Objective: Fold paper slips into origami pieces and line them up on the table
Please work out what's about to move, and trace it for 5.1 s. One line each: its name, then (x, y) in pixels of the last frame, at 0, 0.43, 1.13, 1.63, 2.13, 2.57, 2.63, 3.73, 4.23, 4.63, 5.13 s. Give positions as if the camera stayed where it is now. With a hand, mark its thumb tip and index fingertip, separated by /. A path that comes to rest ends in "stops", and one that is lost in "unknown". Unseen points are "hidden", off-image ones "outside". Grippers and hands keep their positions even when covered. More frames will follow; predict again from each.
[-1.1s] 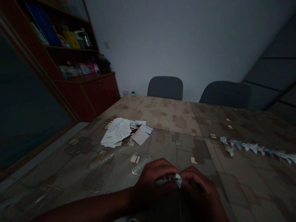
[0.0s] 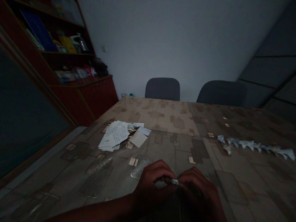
left hand: (178, 187)/(178, 183) (178, 185)/(177, 181) (174, 182)/(173, 177) (173, 181)/(173, 183) (173, 183)/(174, 186) (170, 180)/(171, 177) (170, 180)/(172, 177) (172, 178)/(175, 179) (173, 180)/(177, 171) (166, 176)/(168, 180) (171, 181)/(171, 182)
right hand: (179, 182)/(180, 188) (179, 182)/(180, 189) (179, 180)/(181, 188) (181, 182)/(180, 186) (179, 184)/(178, 190) (183, 179)/(180, 180) (183, 179)/(181, 181) (179, 181)/(179, 187) (177, 183)/(178, 189) (180, 183)/(179, 186) (179, 184)/(178, 187)

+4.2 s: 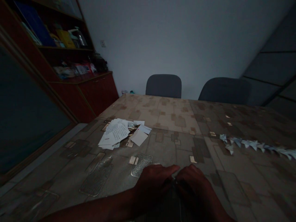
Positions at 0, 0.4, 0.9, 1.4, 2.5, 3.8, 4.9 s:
small white folded origami piece: (174, 178) (174, 181) (173, 181) (174, 180) (175, 178) (173, 180) (186, 178)
left hand: (173, 180)/(178, 171) (167, 175)/(169, 179) (171, 180)/(171, 182) (177, 182)/(174, 181) (173, 178)/(172, 179) (168, 174)/(171, 176) (167, 174)/(171, 176)
right hand: (177, 183)/(179, 188) (180, 182)/(179, 185) (180, 183)/(179, 186) (181, 182)/(178, 187) (181, 178)/(181, 183) (179, 182)/(177, 185) (190, 175)/(188, 178)

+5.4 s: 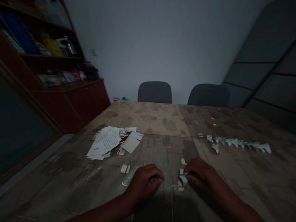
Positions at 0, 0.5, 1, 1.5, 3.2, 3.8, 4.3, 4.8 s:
small white folded origami piece: (183, 178) (233, 153) (227, 151) (222, 149) stops
right hand: (187, 174)/(185, 177) (235, 153)/(234, 152) unknown

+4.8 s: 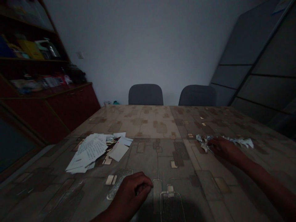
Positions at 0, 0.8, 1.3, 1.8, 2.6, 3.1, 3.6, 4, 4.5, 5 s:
small white folded origami piece: (210, 147) (213, 149) (169, 176) (157, 185) (155, 188) (155, 187) (154, 186) (154, 186) (154, 183) (153, 184)
left hand: (149, 187)/(152, 191) (149, 186)/(152, 192) (153, 188)/(155, 178) (155, 189)/(156, 182) (153, 187)/(154, 187) (153, 185)/(153, 185) (152, 184)/(151, 186) (151, 187)/(152, 180) (152, 189)/(153, 177) (152, 184)/(152, 179)
right hand: (212, 146)/(208, 146) (215, 147)/(213, 149) (170, 175)/(172, 180) (156, 180)/(160, 186) (159, 182)/(157, 189) (159, 181)/(160, 186) (159, 183)/(158, 185) (158, 183)/(158, 188) (159, 183)/(156, 184) (157, 183)/(154, 180)

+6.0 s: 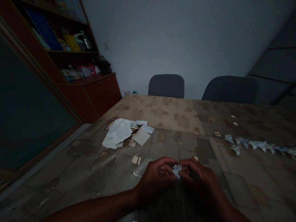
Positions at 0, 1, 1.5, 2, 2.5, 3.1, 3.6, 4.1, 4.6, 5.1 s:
small white folded origami piece: (177, 171) (176, 172) (210, 170) (252, 158) (245, 153) (245, 152) (246, 151) (193, 172) (176, 172) (176, 170)
left hand: (178, 178)/(176, 164) (175, 172)/(173, 163) (174, 173)/(176, 168) (174, 172)/(175, 172) (174, 172)/(176, 175) (174, 172)/(177, 176) (174, 172)/(177, 177) (176, 177)/(179, 170) (174, 174)/(173, 172) (175, 175)/(170, 170)
right hand: (181, 173)/(177, 169) (182, 173)/(179, 170) (213, 167)/(214, 171) (256, 157)/(255, 160) (249, 152)/(246, 152) (250, 150)/(246, 150) (256, 151)/(254, 152) (199, 165)/(200, 171) (183, 172)/(181, 173) (179, 175)/(178, 177)

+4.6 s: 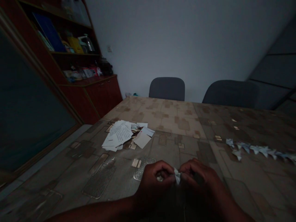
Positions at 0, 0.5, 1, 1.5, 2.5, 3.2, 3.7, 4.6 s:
left hand: (175, 178)/(174, 177) (176, 180)/(170, 175) (177, 178)/(173, 181) (178, 179)/(173, 184) (175, 178)/(178, 184) (175, 178)/(177, 184) (175, 180)/(178, 186) (177, 179)/(181, 184)
right hand: (184, 177)/(182, 178) (180, 179)/(179, 182) (180, 178)/(181, 182) (180, 177)/(181, 184) (180, 177)/(184, 192) (175, 180)/(182, 193) (175, 180)/(185, 195) (181, 179)/(179, 190)

